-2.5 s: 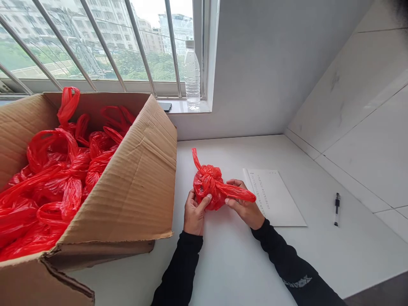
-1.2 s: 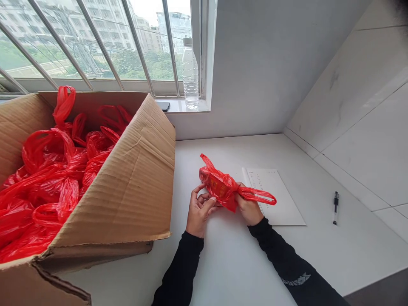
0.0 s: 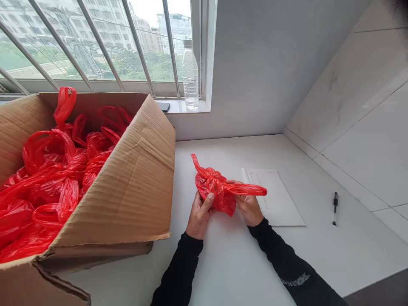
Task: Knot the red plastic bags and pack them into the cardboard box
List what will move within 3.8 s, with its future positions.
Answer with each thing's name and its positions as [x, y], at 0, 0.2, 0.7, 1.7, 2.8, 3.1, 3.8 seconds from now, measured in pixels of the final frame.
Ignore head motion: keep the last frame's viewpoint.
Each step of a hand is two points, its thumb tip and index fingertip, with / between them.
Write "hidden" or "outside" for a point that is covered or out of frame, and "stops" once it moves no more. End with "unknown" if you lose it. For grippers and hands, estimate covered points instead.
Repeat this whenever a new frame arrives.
knotted red plastic bag: [215, 189] [214, 190] [214, 189] [218, 198] [218, 205] stops
left hand: [212, 193]/[211, 181] [211, 194]/[209, 184] [211, 195]/[206, 184] [213, 199]/[209, 194] [212, 196]/[211, 188] stops
right hand: [231, 191]/[228, 182] [233, 189]/[228, 181] [233, 190]/[227, 185] [232, 190]/[228, 183] [230, 190]/[227, 188] [230, 189]/[226, 186] [227, 194]/[222, 190]

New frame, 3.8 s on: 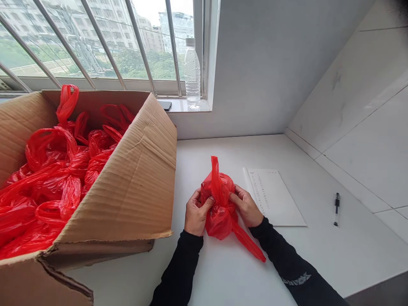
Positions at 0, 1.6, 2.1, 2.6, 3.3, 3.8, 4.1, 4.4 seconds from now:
knotted red plastic bag: [219, 205] [227, 198] [239, 202] [220, 201] stops
left hand: [215, 197]/[212, 187] [220, 204]/[221, 194] [230, 216]/[236, 213] [217, 201]/[210, 190] [219, 197]/[214, 189] stops
right hand: [229, 193]/[224, 189] [235, 189]/[228, 189] [242, 189]/[231, 183] [234, 190]/[228, 187] [232, 189]/[228, 184] [231, 188]/[229, 185] [234, 186]/[229, 185] [231, 189]/[229, 189]

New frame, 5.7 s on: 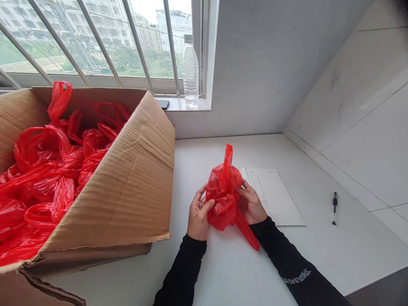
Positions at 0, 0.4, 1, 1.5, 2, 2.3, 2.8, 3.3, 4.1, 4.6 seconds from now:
knotted red plastic bag: [224, 196] [221, 196] [223, 196] [211, 190] [213, 191] [214, 192] [216, 192] [211, 190] [214, 195] [221, 198]
left hand: [216, 199]/[208, 183] [215, 199]/[205, 182] [219, 204]/[207, 181] [209, 197]/[194, 180] [207, 196]/[197, 179] [210, 196]/[198, 179] [209, 198]/[201, 180] [205, 195]/[195, 177] [209, 197]/[204, 181] [213, 197]/[211, 185]
right hand: [237, 187]/[237, 180] [235, 187]/[234, 181] [235, 186]/[234, 181] [229, 188]/[226, 180] [229, 190]/[227, 179] [229, 190]/[228, 179] [231, 187]/[230, 179] [227, 192]/[222, 191] [229, 189]/[229, 195] [232, 189]/[232, 188]

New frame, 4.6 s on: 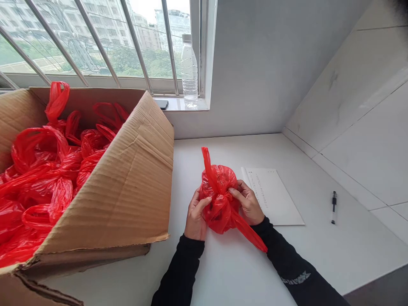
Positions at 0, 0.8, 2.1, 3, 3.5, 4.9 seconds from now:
knotted red plastic bag: [220, 198] [220, 200] [219, 201] [218, 202] [218, 190] [228, 186]
left hand: [212, 197]/[210, 185] [214, 197]/[212, 191] [215, 197]/[212, 191] [218, 199]/[213, 190] [203, 193]/[206, 181] [210, 194]/[214, 185]
right hand: [231, 189]/[231, 188] [232, 189]/[230, 186] [230, 191]/[230, 190] [229, 190]/[228, 189] [223, 197]/[222, 184] [238, 185]/[233, 183]

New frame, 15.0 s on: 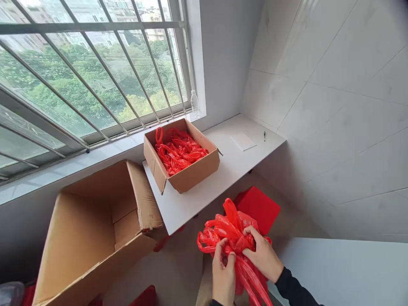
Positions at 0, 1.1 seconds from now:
bunch of knotted red plastic bags: [235, 242] [219, 139]
left hand: [234, 251]/[229, 241] [222, 144]/[218, 143]
right hand: [247, 251]/[244, 240] [224, 138]/[224, 135]

